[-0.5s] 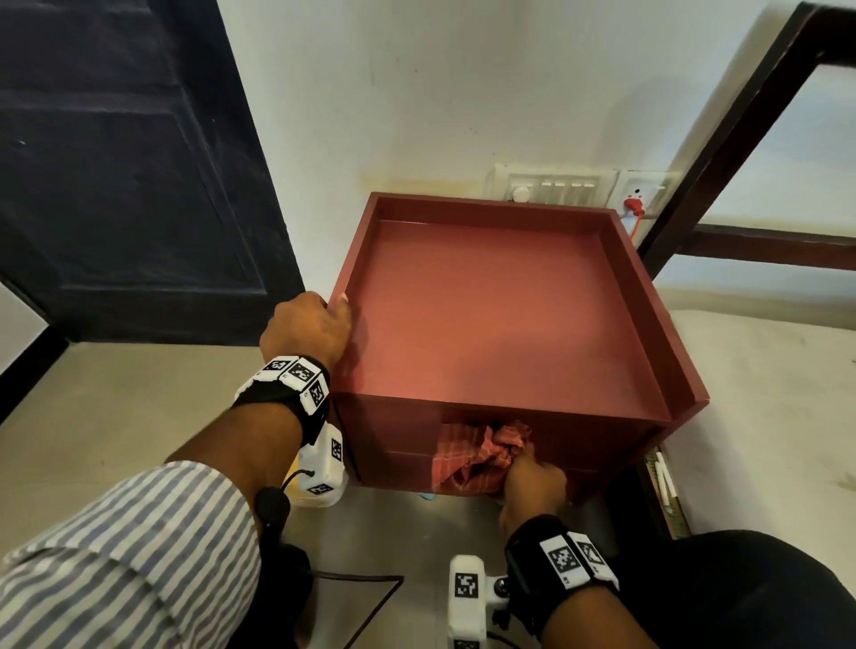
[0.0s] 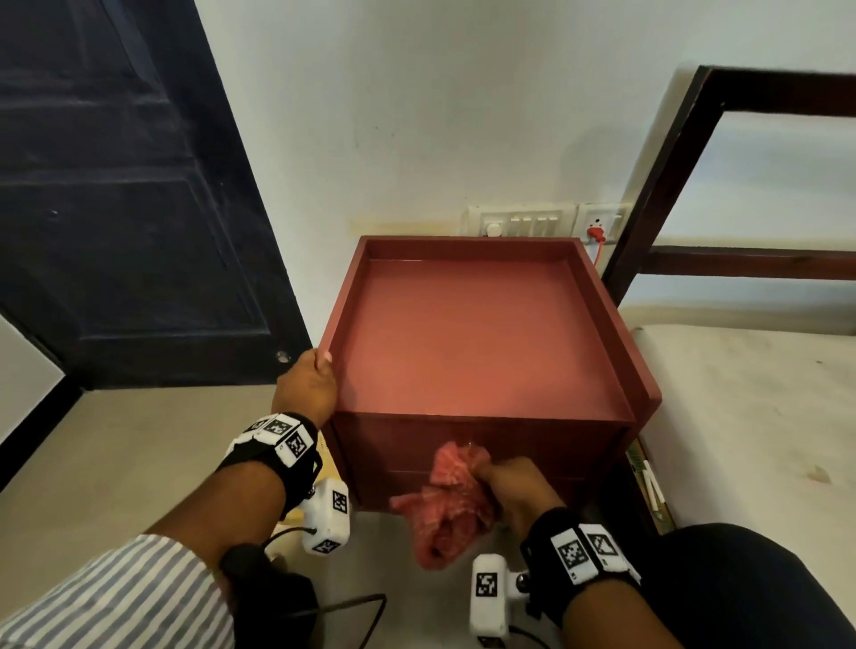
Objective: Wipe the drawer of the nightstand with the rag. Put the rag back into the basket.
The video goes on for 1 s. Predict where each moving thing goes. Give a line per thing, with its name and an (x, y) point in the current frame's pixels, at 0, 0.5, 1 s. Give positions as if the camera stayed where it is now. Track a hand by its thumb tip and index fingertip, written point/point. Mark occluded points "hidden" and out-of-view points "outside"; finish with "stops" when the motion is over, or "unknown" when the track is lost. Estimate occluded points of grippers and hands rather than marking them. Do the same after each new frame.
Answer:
red checked rag: (445, 504) (366, 457) (241, 457)
left hand: (323, 356)/(319, 362) (390, 485)/(384, 373) (253, 452)/(232, 403)
right hand: (458, 462)/(468, 487) (387, 408)/(381, 392) (229, 473)/(227, 430)

